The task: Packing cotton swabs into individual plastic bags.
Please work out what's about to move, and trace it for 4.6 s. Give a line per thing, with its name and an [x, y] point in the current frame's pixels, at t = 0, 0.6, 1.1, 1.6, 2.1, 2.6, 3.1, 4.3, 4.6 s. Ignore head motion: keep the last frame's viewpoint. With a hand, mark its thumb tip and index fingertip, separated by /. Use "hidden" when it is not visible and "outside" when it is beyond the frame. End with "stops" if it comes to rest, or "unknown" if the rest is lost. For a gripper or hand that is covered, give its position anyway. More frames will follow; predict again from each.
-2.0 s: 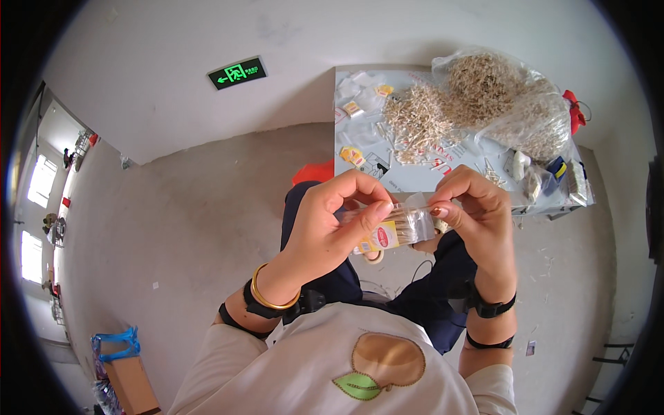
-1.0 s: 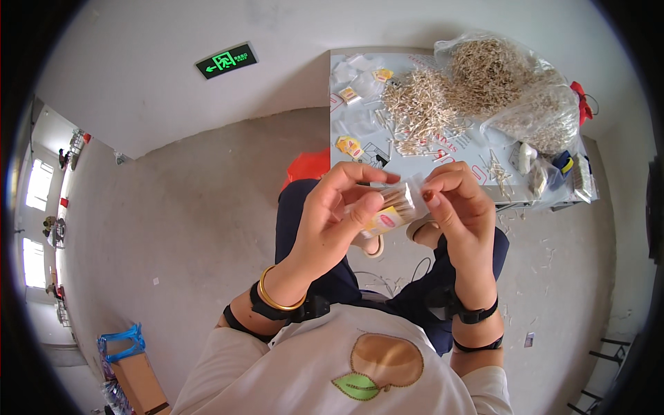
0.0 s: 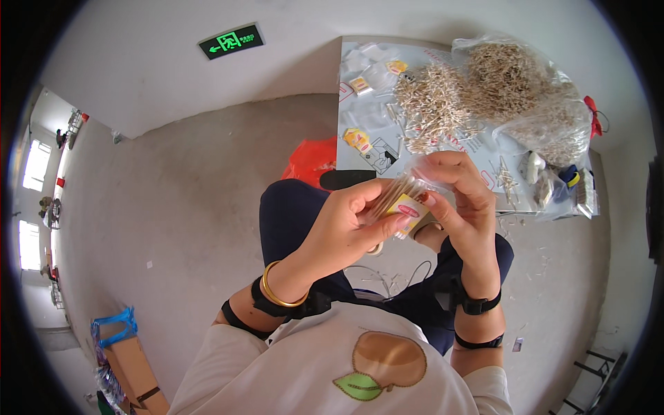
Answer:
small clear bag of cotton swabs with yellow label: [407, 202] [396, 187] [396, 183] [400, 179] [396, 185] [395, 184] [410, 166] [437, 212] [435, 206]
left hand: [405, 222]/[405, 201] [393, 176]/[391, 162] [390, 166]/[390, 165] [391, 168]/[388, 168] [394, 180]/[387, 183] [392, 176]/[386, 177] [401, 155]/[396, 159] [425, 211]/[426, 197] [430, 225]/[441, 193]
right hand: [420, 199]/[420, 174] [416, 180]/[420, 172] [414, 173]/[413, 170] [410, 170]/[409, 172] [401, 181]/[403, 185] [402, 177]/[405, 182] [426, 160]/[430, 162] [453, 216]/[465, 209] [462, 215]/[473, 208]

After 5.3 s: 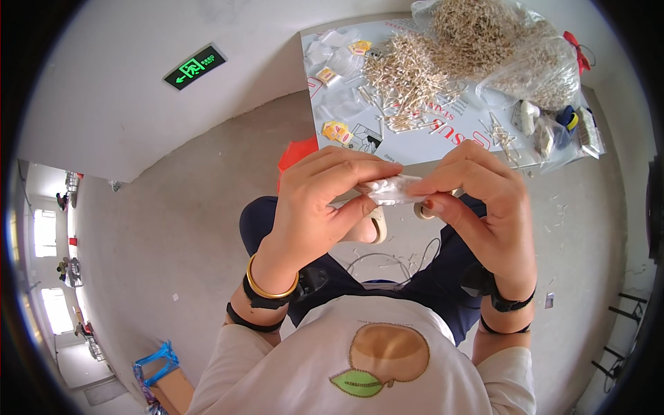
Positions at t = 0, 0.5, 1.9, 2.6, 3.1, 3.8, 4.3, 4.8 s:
small clear bag of cotton swabs with yellow label: [392, 191] [385, 154] [385, 195] [397, 190] [400, 178] [392, 181] [368, 170] [355, 154]
single wooden cotton swab: hidden hidden hidden hidden [424, 167] [455, 159] [475, 121] [487, 127]
left hand: [371, 196]/[390, 167] [393, 179]/[379, 178] [393, 215]/[399, 161] [386, 191]/[397, 155] [389, 196]/[397, 159] [390, 199]/[392, 166] [368, 186]/[367, 161] [359, 165]/[354, 153]
right hand: [425, 199]/[434, 195] [406, 170]/[405, 167] [414, 211]/[412, 195] [427, 211]/[440, 200] [439, 181]/[444, 164] [482, 147]/[472, 146] [494, 121]/[489, 121] [480, 129]/[481, 129]

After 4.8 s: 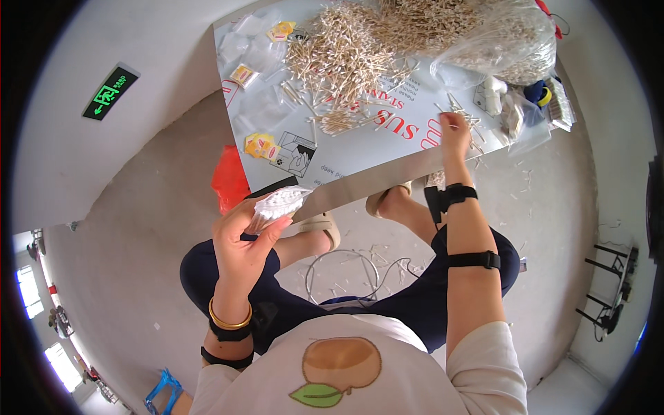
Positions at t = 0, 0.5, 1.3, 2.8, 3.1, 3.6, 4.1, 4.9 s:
small clear bag of cotton swabs with yellow label: [278, 204] [286, 202] [307, 333] [298, 351] [294, 328] [305, 273] [321, 232] [323, 196]
left hand: [285, 220]/[276, 203] [291, 218]/[286, 194] [298, 305]/[312, 286] [304, 323]/[309, 309] [316, 313]/[308, 287] [316, 296]/[310, 251] [298, 224]/[295, 218] [318, 189]/[312, 185]
right hand: [441, 115]/[441, 114] [384, 129]/[383, 126] [367, 374]/[352, 392] outside/[289, 375] [314, 386]/[292, 360] [330, 250]/[324, 242] [338, 204]/[339, 200] [327, 185]/[333, 181]

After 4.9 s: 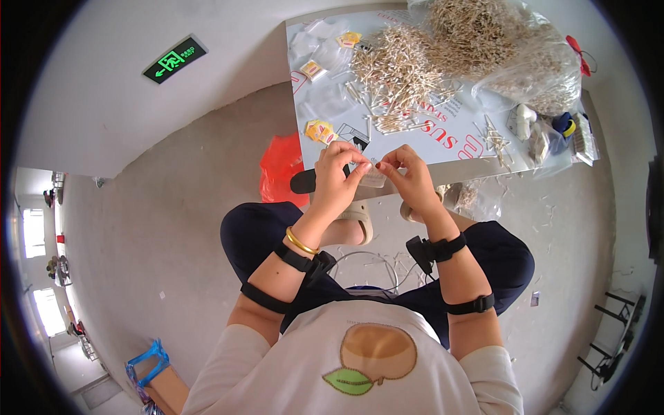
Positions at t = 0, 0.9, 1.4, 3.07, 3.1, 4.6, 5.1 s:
small clear bag of cotton swabs with yellow label: [372, 176] [369, 181] [366, 173] [275, 134] [277, 133] hidden hidden
left hand: [370, 168]/[366, 165] [359, 179]/[357, 183] [350, 166]/[350, 169] [267, 129]/[266, 131] [269, 127]/[268, 129] [375, 146]/[379, 127] [388, 139]/[388, 121]
right hand: [378, 167]/[382, 166] [378, 173]/[381, 176] [378, 155]/[378, 164] [383, 166]/[374, 164] [386, 166]/[377, 164] [411, 141]/[412, 125] [412, 133]/[413, 129]

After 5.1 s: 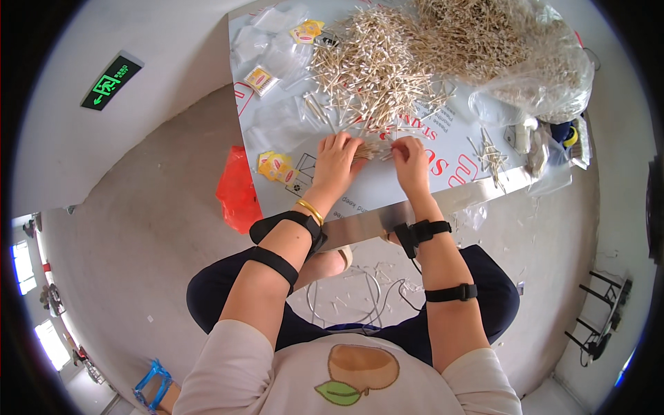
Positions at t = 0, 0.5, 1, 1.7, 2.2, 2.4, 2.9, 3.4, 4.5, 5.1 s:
small bunch of wooden cotton swabs: [373, 151] [356, 163] [363, 159] [361, 160] [361, 163] [359, 164] [365, 162] [361, 167] [364, 169] [368, 163]
single wooden cotton swab: hidden hidden hidden hidden [386, 149] [426, 154] hidden hidden hidden hidden
left hand: [361, 162]/[360, 140] [341, 179]/[335, 153] [343, 186]/[352, 158] [343, 187]/[352, 160] [342, 187]/[349, 159] [342, 185]/[341, 157] [351, 185]/[348, 154] [353, 186]/[349, 158] [343, 188]/[352, 162] [371, 188]/[361, 146]
right hand: [391, 152]/[392, 147] [381, 171]/[380, 157] [393, 162]/[389, 152] [382, 161]/[379, 157] [400, 155]/[394, 156] [433, 148]/[428, 144] [394, 161]/[391, 146] [392, 164]/[390, 148] [381, 146]/[376, 141] [383, 175]/[375, 152]

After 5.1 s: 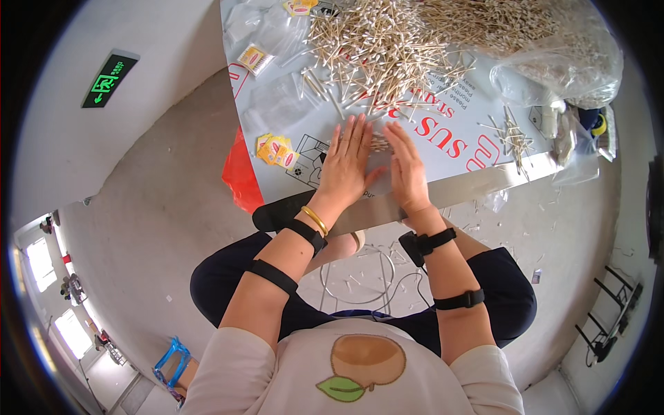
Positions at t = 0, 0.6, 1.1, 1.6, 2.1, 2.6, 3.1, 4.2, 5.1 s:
small bunch of wooden cotton swabs: [378, 143] [380, 151] [378, 147] [371, 147] [368, 147] [368, 152] [366, 158] [356, 170] [372, 160]
left hand: [382, 170]/[369, 124] [391, 175]/[369, 132] [387, 172]/[363, 130] [364, 164]/[340, 126] [366, 169]/[352, 134] [342, 177]/[341, 151] [345, 175]/[341, 170] [368, 183]/[333, 153] [363, 127]/[366, 116]
right hand: [395, 156]/[385, 130] [406, 156]/[399, 131] [408, 158]/[401, 131] [403, 155]/[399, 132] [388, 145]/[388, 141] [408, 160]/[409, 151] [389, 167]/[387, 161] [357, 146]/[356, 144] [420, 156]/[421, 150]

